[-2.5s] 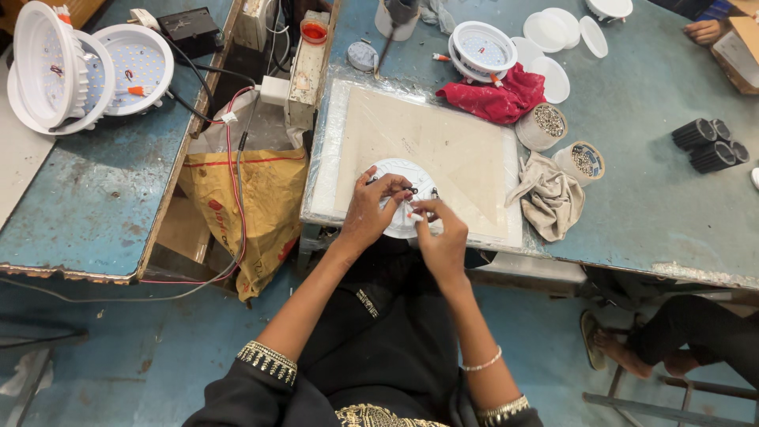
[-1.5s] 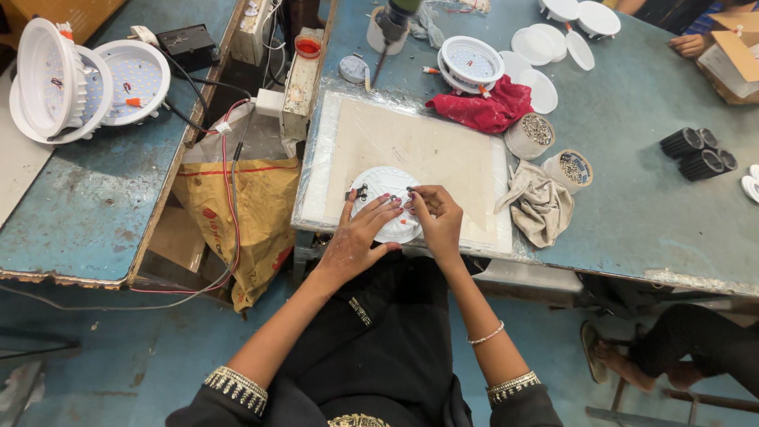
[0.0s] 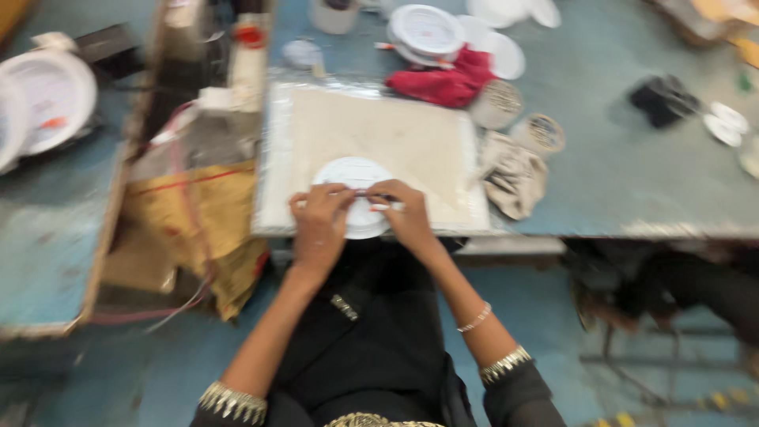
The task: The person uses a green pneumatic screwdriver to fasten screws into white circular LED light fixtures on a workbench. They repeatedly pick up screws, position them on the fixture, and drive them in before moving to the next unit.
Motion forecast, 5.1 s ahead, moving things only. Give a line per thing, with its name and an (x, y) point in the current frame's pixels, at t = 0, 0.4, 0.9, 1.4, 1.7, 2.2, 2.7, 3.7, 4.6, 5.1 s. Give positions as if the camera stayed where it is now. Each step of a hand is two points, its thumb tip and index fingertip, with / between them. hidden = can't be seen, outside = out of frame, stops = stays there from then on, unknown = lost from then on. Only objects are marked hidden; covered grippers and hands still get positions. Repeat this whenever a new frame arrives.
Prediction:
green pneumatic screwdriver: outside outside outside outside outside outside outside outside (415, 15) (482, 36)
left hand: (351, 205)/(352, 193) (344, 195)/(348, 187) (344, 194)/(349, 187) (356, 209)/(362, 187) (361, 226)/(367, 206) (363, 229)/(365, 211) (356, 225)/(359, 206) (362, 205)/(361, 193) (357, 203)/(356, 196) (356, 204)/(356, 198)

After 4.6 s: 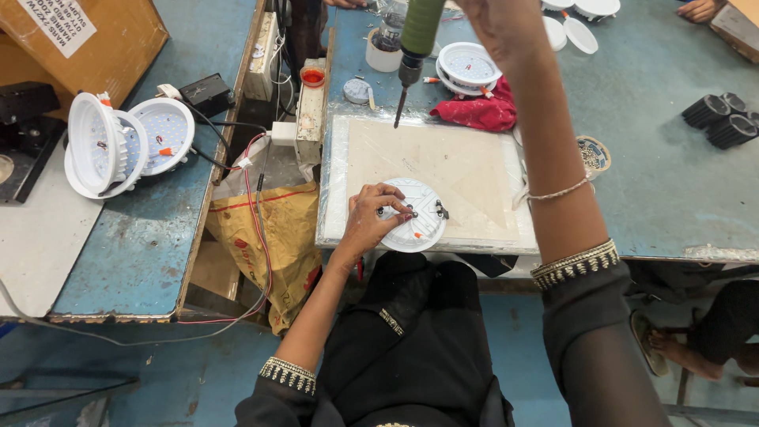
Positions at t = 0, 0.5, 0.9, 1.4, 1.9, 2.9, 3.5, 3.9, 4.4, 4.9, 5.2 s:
green pneumatic screwdriver: (487, 60) (518, 74) (517, 100) (502, 101) (496, 107) (489, 116) (471, 110) (504, 119) (504, 114) (489, 122) (491, 115)
left hand: (408, 220)/(408, 214) (408, 222)/(407, 216) (407, 221)/(406, 214) (406, 221)/(407, 213) (406, 221)/(406, 213) (392, 208)/(397, 193) (388, 204)/(395, 181) stops

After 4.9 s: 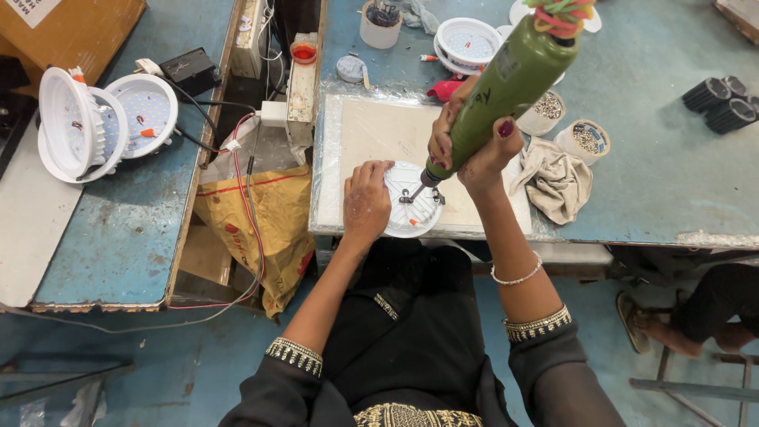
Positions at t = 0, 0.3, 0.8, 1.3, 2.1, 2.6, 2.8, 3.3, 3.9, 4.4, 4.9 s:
green pneumatic screwdriver: (500, 97) (504, 85) (506, 85) (507, 89) (515, 91) (509, 94) (506, 91) (515, 102) (502, 100) (503, 98) (500, 91)
right hand: (513, 118)/(461, 115) (520, 101)/(466, 99) (516, 99)/(463, 102) (517, 108)/(466, 99) (530, 113)/(472, 108) (516, 114)/(470, 102) (521, 110)/(468, 96) (518, 122)/(469, 112) (506, 120)/(457, 109) (517, 116)/(456, 111) (519, 108)/(457, 102)

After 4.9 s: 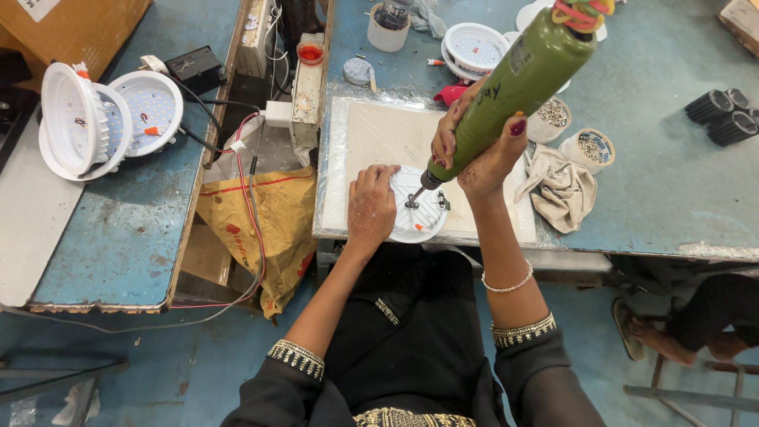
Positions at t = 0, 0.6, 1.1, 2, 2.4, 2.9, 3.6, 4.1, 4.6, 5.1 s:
white round LED light fixture: (410, 204) (410, 194) (418, 182) (484, 151) (483, 56) (463, 51) stops
white round LED light fixture: (74, 119) (74, 119) (74, 119) (74, 119) (74, 119) (74, 119) (95, 128) (220, 151) (406, 180) (400, 205)
green pneumatic screwdriver: (510, 97) (527, 107) (504, 83) outside stops
left hand: (388, 192)/(395, 167) (389, 189)/(395, 163) (391, 181)/(395, 159) (441, 133)/(448, 137) (451, 45)/(466, 31) (502, 134)/(501, 131) (130, 152)/(108, 140) (190, 144)/(194, 137) (392, 142)/(387, 151) (382, 174)/(378, 159)
right hand: (531, 118)/(467, 109) (526, 129)/(470, 122) (507, 97)/(467, 92) (519, 160)/(502, 165) (500, 166)/(491, 179) (489, 175)/(480, 185) (496, 167)/(490, 179) (500, 162)/(494, 175) (498, 161)/(492, 174) (534, 36)/(522, 2)

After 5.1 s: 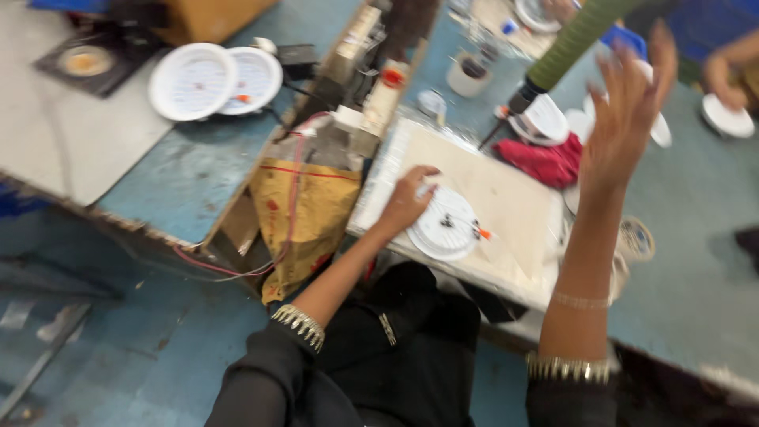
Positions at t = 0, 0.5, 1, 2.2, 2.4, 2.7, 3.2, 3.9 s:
white round LED light fixture: (442, 223) (453, 213) stops
green pneumatic screwdriver: (575, 42) (622, 83) (622, 120) (606, 119) (611, 114) (605, 113) (600, 116) (599, 99)
small black wire clamp: (446, 223) (446, 223) (446, 223) (446, 223) (446, 223) (446, 223) (446, 223) (454, 207)
left hand: (435, 188)/(437, 173) (453, 235)/(459, 175) (442, 191)/(450, 175) (440, 182)/(447, 173) (439, 182)/(446, 175) (439, 181)/(446, 175) (440, 178)/(446, 172) (452, 214)/(447, 209)
right hand: (645, 100)/(641, 67) (645, 74)/(603, 58) (636, 129)/(577, 117) (542, 118)/(560, 110) (545, 115)/(561, 109) (540, 116)/(556, 111) (535, 121)/(553, 114) (545, 100)/(557, 92)

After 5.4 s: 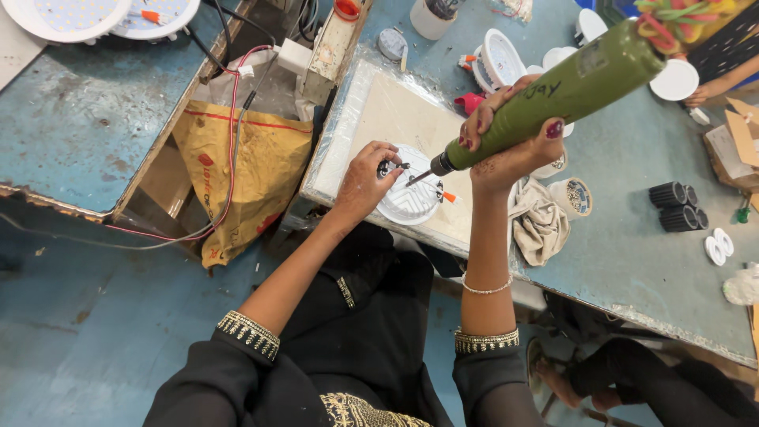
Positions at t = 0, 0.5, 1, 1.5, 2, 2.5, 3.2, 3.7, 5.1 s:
green pneumatic screwdriver: (555, 97) (579, 103) (582, 105) (566, 105) (572, 63) (586, 86) (571, 98) (565, 92) hidden
right hand: (562, 123)/(515, 93) (596, 122)/(544, 99) (592, 127)/(540, 103) (586, 122)/(535, 96) (640, 42)/(575, 33) (613, 98)/(553, 81) (591, 120)/(538, 97) (591, 114)/(532, 93) (400, 177)/(406, 166)

